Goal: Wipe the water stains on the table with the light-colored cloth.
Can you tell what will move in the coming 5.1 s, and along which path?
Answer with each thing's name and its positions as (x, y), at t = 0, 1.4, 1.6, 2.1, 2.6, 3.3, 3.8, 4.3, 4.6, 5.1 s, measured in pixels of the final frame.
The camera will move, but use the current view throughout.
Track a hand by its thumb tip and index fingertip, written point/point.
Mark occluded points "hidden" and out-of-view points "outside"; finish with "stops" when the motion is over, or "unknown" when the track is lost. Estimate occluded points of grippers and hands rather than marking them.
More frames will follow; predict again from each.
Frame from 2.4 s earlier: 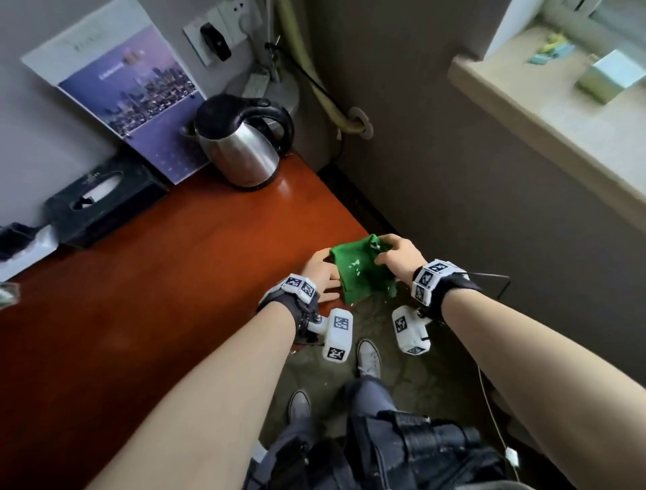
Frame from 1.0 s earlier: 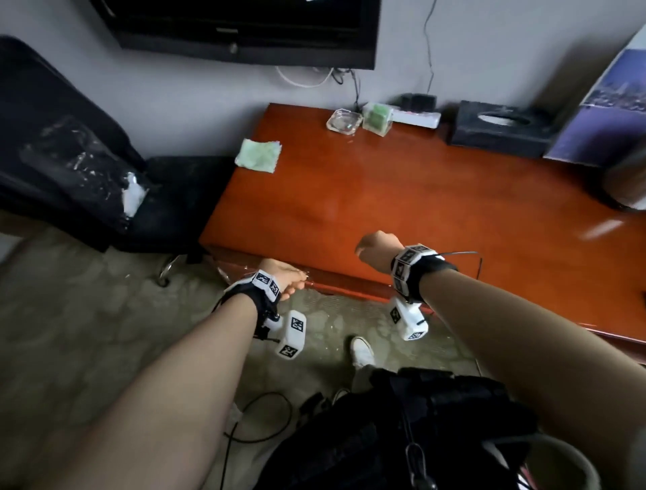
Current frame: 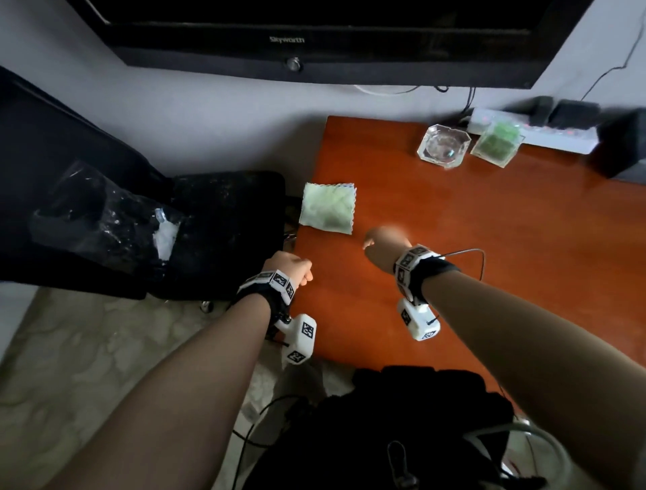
pale green and lilac cloth: (328, 207) (366, 264) (399, 301) (419, 326) (480, 361) (491, 359) (525, 384) (523, 367) (478, 312) (484, 340)
left hand: (309, 271)/(313, 281) (355, 237)/(372, 227) (360, 254)/(381, 236) (401, 284)/(428, 252) (414, 307)/(448, 277) (413, 309)/(440, 281) (416, 298)/(457, 275) (414, 302)/(459, 276) (420, 294)/(462, 276) (417, 297)/(463, 275)
right hand: (371, 247)/(361, 248) (351, 293)/(360, 285) (384, 332)/(397, 323) (392, 343)/(404, 338) (448, 353)/(490, 350) (463, 355)/(498, 345) (494, 369)/(536, 371) (491, 354)/(530, 351) (450, 314)/(477, 295) (510, 361)/(521, 356)

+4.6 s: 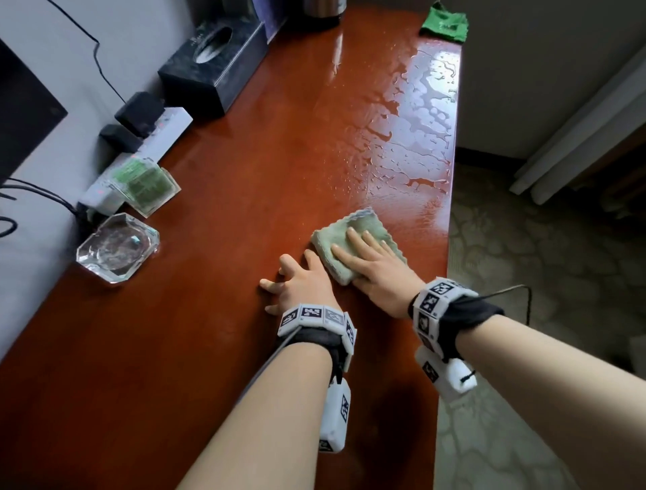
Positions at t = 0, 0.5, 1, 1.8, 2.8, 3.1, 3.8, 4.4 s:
pale green and lilac cloth: (355, 245) (387, 243) (411, 220) (366, 233) (359, 205) (427, 190) (421, 190) (382, 204)
left hand: (327, 306)/(308, 255) (331, 311)/(308, 253) (336, 317)/(310, 261) (329, 311)/(310, 265) (334, 313)/(310, 259) (338, 314)/(311, 262) (342, 314)/(311, 259) (331, 316)/(309, 259)
right hand: (355, 274)/(335, 243) (410, 223)/(403, 212) (384, 242)/(388, 213) (358, 261)/(346, 225) (340, 231)/(335, 197) (400, 209)/(404, 182) (396, 212)/(412, 175) (366, 234)/(363, 196)

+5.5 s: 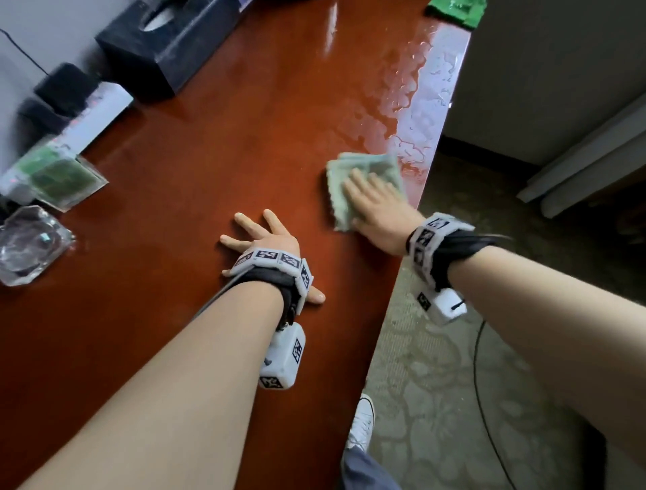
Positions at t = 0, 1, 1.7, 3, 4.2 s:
pale green and lilac cloth: (363, 188) (371, 157) (376, 143) (430, 142) (379, 172)
left hand: (324, 297)/(261, 212) (325, 298)/(262, 208) (301, 273)/(262, 206) (348, 269)/(300, 193) (328, 248)/(301, 190)
right hand: (355, 220)/(347, 180) (356, 188)/(351, 146) (345, 172)/(352, 136) (407, 164)/(406, 133) (367, 206)/(350, 167)

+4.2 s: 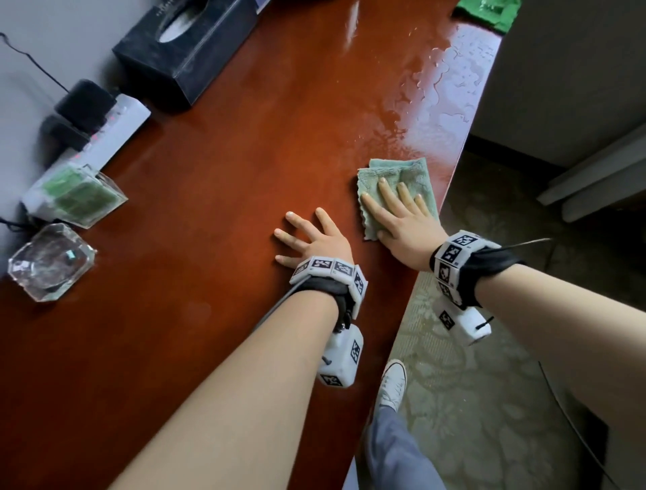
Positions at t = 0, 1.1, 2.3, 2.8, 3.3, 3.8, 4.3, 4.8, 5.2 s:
pale green and lilac cloth: (396, 196) (376, 274) outside outside outside outside outside outside outside
left hand: (341, 269)/(315, 210) (292, 356)/(263, 296) outside outside outside outside outside outside outside
right hand: (381, 230)/(365, 190) (354, 305)/(340, 271) outside outside outside outside outside outside/(395, 479) outside

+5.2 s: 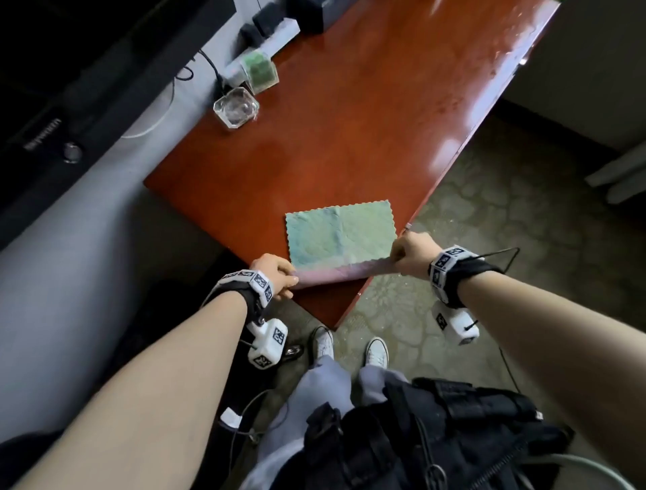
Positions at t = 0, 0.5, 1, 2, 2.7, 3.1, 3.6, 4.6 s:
pale green and lilac cloth: (340, 245) (340, 224) (340, 230) (338, 205) (405, 169) (433, 146) (438, 137) (379, 120)
left hand: (295, 280)/(297, 277) (290, 215)/(293, 204) (391, 253)/(383, 223) (277, 255)/(262, 228) (343, 181)/(343, 153) (344, 182)/(345, 156) (341, 173)/(340, 143) (338, 160)/(336, 137)
right hand: (396, 263)/(394, 263) (393, 200)/(396, 197) (381, 212)/(385, 205) (329, 234)/(331, 202) (380, 184)/(393, 162) (411, 157)/(424, 135) (420, 150)/(425, 128) (367, 139)/(364, 114)

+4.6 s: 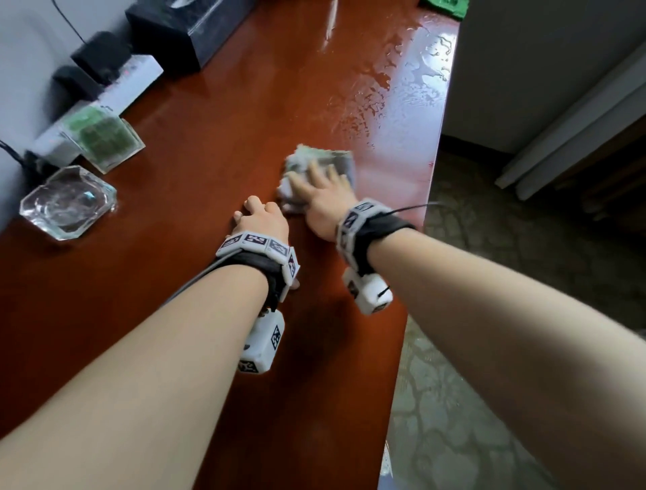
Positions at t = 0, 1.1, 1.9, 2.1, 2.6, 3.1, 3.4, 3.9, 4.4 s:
pale green and lilac cloth: (317, 178) (400, 144) (411, 144) (422, 139) (377, 110) (390, 145) (416, 131) (408, 131) (410, 171)
left hand: (273, 245)/(260, 212) (341, 225)/(285, 174) (356, 229)/(300, 170) stops
right hand: (307, 207)/(292, 172) (387, 165)/(381, 138) (397, 168)/(387, 137) (417, 162)/(400, 135) (384, 113)/(379, 113) (389, 161)/(384, 130) (396, 140)/(407, 118) (387, 150)/(390, 120) (390, 197)/(396, 160)

